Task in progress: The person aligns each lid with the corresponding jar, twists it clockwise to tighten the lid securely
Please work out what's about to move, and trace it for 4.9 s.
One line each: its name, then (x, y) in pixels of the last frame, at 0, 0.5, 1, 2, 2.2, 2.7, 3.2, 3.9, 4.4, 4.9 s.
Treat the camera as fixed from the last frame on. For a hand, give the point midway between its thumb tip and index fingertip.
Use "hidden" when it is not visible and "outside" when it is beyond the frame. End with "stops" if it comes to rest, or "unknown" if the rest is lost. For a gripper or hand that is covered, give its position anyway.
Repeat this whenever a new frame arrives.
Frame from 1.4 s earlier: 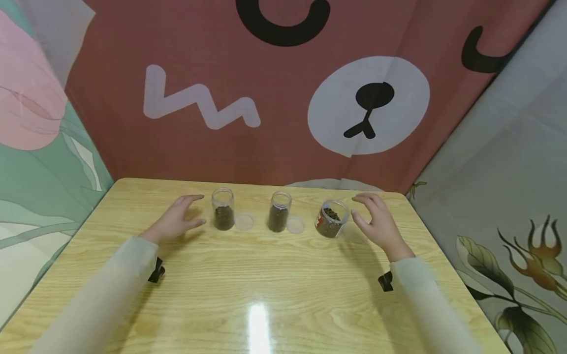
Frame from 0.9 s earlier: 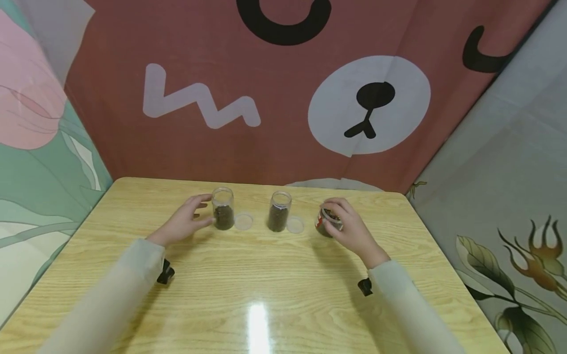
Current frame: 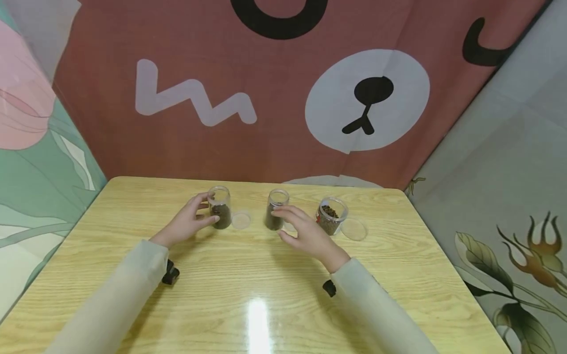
right hand: (277, 222) (257, 223) (245, 224) (240, 221) (238, 220) (238, 220) (238, 220) (238, 217) (240, 211) (240, 209)

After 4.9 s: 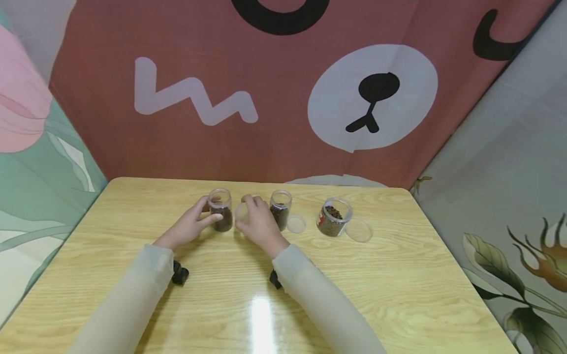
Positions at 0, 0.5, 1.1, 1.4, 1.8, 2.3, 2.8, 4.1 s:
tall clear jar with dark contents: (221, 210) (221, 214) (220, 220) (220, 221) (220, 221) (221, 223) (223, 226) (225, 228)
small translucent round lid: (242, 211) (243, 209) (241, 204) (245, 201) (247, 197) (247, 197) (244, 198) (225, 208)
left hand: (223, 206) (222, 211) (222, 215) (222, 216) (222, 217) (223, 219) (225, 222) (224, 224)
right hand: (241, 210) (240, 207) (242, 201) (245, 200) (247, 196) (249, 198) (244, 201) (225, 212)

